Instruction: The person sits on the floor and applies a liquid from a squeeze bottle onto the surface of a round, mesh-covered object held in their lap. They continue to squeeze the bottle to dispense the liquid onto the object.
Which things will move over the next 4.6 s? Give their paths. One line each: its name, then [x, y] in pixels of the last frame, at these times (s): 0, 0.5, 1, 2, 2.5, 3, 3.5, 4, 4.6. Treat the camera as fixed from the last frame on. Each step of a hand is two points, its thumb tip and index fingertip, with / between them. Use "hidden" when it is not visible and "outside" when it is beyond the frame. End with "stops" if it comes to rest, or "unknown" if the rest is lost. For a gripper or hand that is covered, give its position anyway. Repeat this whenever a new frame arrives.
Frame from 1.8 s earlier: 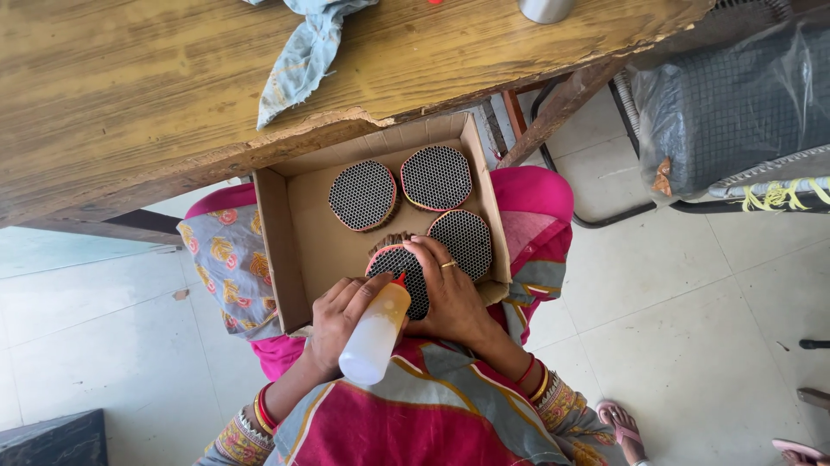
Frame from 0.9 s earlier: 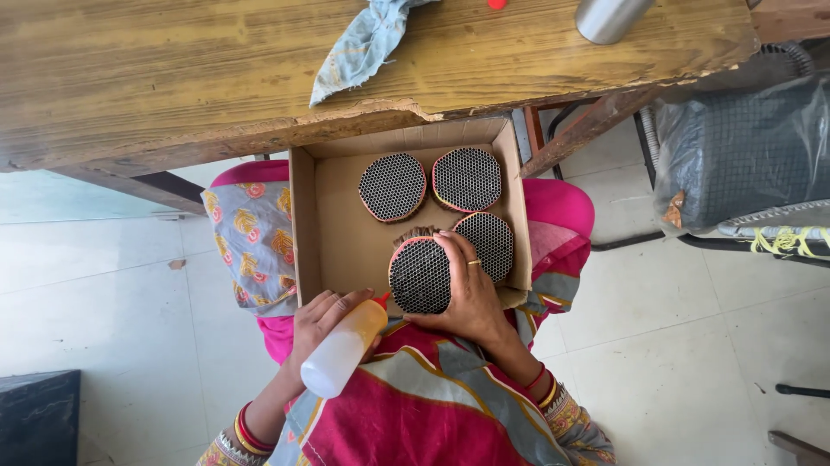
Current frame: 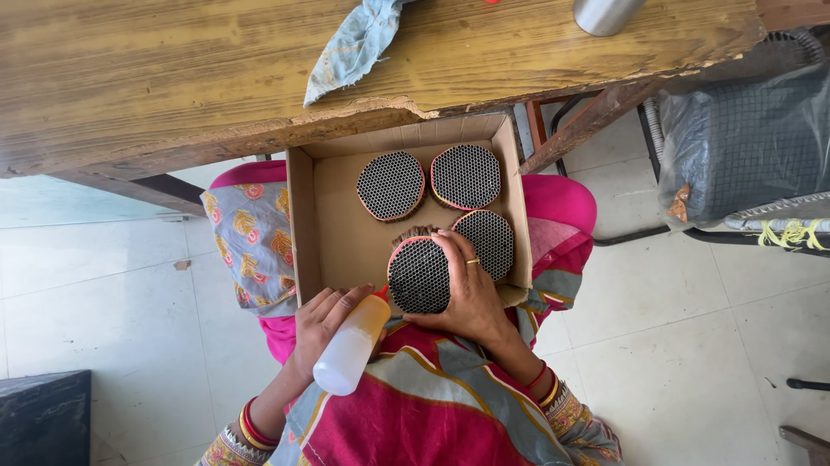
squeeze bottle with red nozzle: [351, 343] [344, 348] [355, 339] [398, 309] [400, 308] [400, 305] [393, 311] [392, 314] [388, 315]
left hand: [380, 323]/[368, 284] [379, 327]/[365, 291] [391, 320]/[378, 284] [429, 294]/[420, 258] [431, 293]/[421, 251] [431, 290]/[424, 256] [425, 296]/[418, 270] [423, 300]/[416, 267] [418, 298]/[410, 275]

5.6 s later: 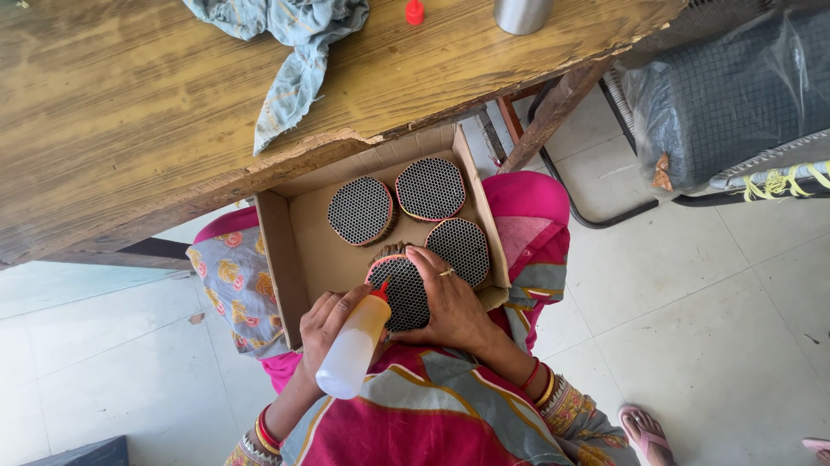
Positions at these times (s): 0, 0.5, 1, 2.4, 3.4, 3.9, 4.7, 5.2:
squeeze bottle with red nozzle: [354, 346] [351, 350] [350, 350] [341, 353] [341, 357] [338, 360] [334, 365] [328, 360]
left hand: [387, 325]/[368, 292] [383, 330]/[364, 293] [378, 328]/[362, 291] [372, 333]/[356, 300] [368, 338]/[353, 299] [367, 340]/[351, 304] [365, 344]/[347, 309] [358, 337]/[345, 308]

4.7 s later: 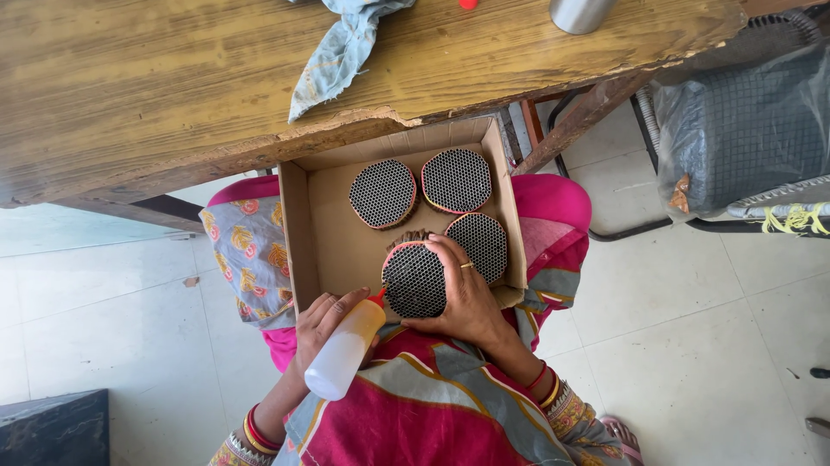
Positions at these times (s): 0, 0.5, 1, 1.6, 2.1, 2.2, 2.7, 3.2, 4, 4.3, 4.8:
squeeze bottle with red nozzle: [345, 348] [338, 343] [327, 347] [346, 350] [375, 332] [381, 329] [388, 327] [362, 333] [358, 331] [356, 342] [379, 346]
left hand: [377, 330]/[364, 293] [369, 323]/[360, 291] [365, 332]/[356, 295] [380, 337]/[368, 298] [407, 321]/[395, 280] [407, 318]/[397, 274] [410, 318]/[400, 269] [398, 317]/[387, 292] [394, 319]/[385, 291] [392, 334]/[384, 301] [411, 334]/[401, 297]

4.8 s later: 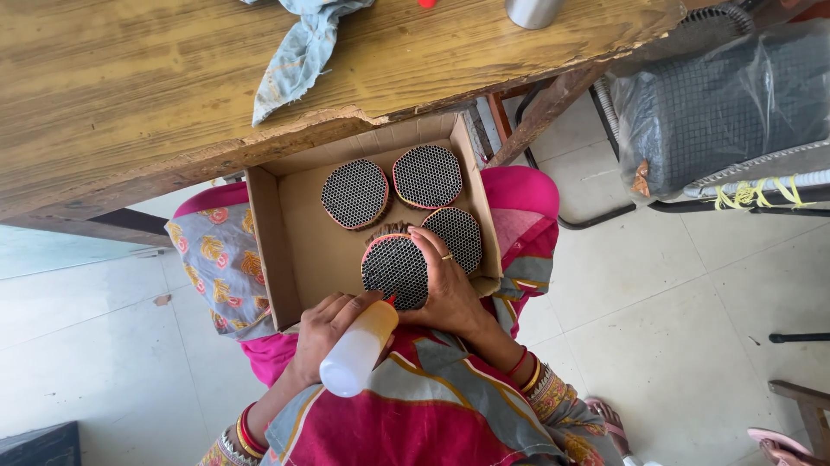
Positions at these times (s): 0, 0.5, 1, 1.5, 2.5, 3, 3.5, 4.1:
squeeze bottle with red nozzle: [359, 347] [361, 353] [296, 304] [300, 267] [352, 329] [355, 333] [356, 339] [345, 340]
left hand: [390, 332]/[378, 296] [389, 336]/[381, 296] [319, 299]/[336, 274] [302, 256]/[338, 251] [366, 315]/[353, 278] [372, 318]/[360, 280] [379, 325]/[365, 286] [373, 323]/[359, 290]
right hand: [390, 317]/[416, 234] [387, 315]/[417, 233] [389, 313]/[424, 219] [385, 323]/[428, 227] stops

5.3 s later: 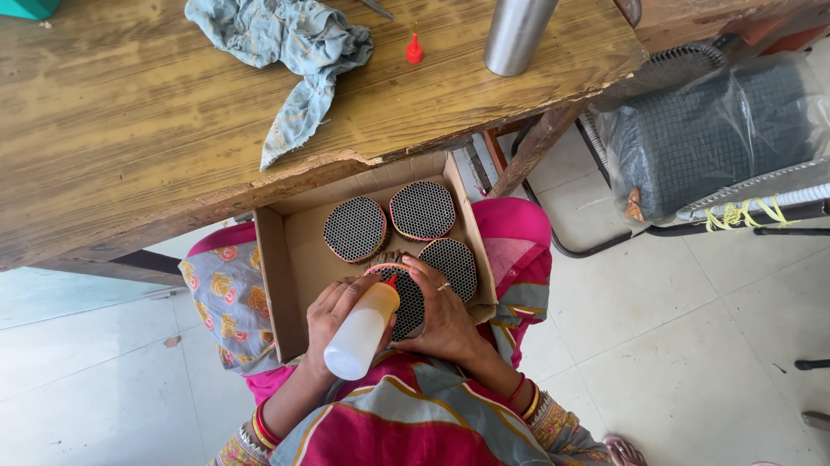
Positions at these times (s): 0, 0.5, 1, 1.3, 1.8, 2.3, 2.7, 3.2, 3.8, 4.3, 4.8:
squeeze bottle with red nozzle: [362, 330] [367, 334] [340, 341] [331, 340] [350, 343] [348, 346] [345, 347] [345, 348] [353, 344] [318, 358] [346, 348]
left hand: [392, 313]/[377, 283] [398, 317]/[385, 291] [379, 323]/[362, 287] [369, 325]/[356, 291] [383, 323]/[370, 303] [380, 324]/[366, 303] [375, 327]/[361, 301] [376, 327]/[363, 308] [380, 324]/[366, 296] [353, 338]/[339, 305] [374, 328]/[357, 299]
right hand: [390, 346]/[411, 269] [393, 344]/[410, 270] [393, 342]/[418, 260] [392, 340]/[414, 261] [393, 342]/[412, 264] [389, 340]/[414, 265] [388, 338]/[417, 264] [385, 338]/[415, 262] [390, 339]/[411, 266] [389, 333]/[432, 249] [387, 335]/[422, 259]

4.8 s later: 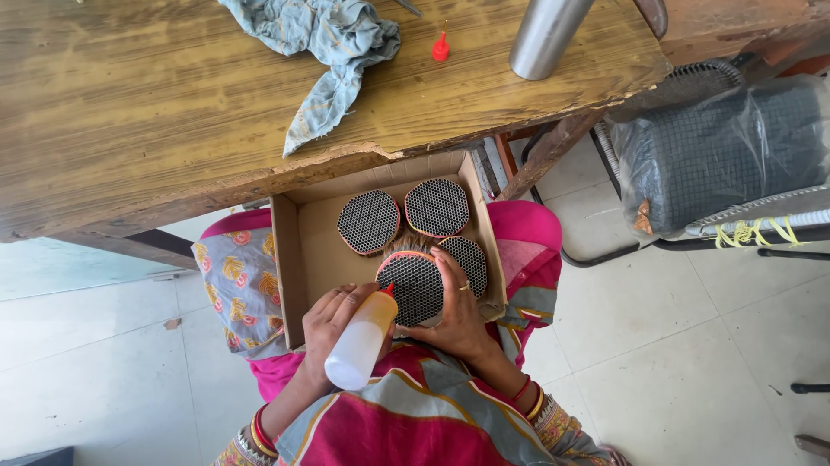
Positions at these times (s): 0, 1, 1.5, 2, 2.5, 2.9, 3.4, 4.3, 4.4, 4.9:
left hand: [388, 321]/[374, 291] [380, 323]/[365, 293] [389, 321]/[376, 289] [403, 310]/[390, 276] [401, 315]/[388, 288] [401, 313]/[388, 287] [400, 315]/[388, 289] stops

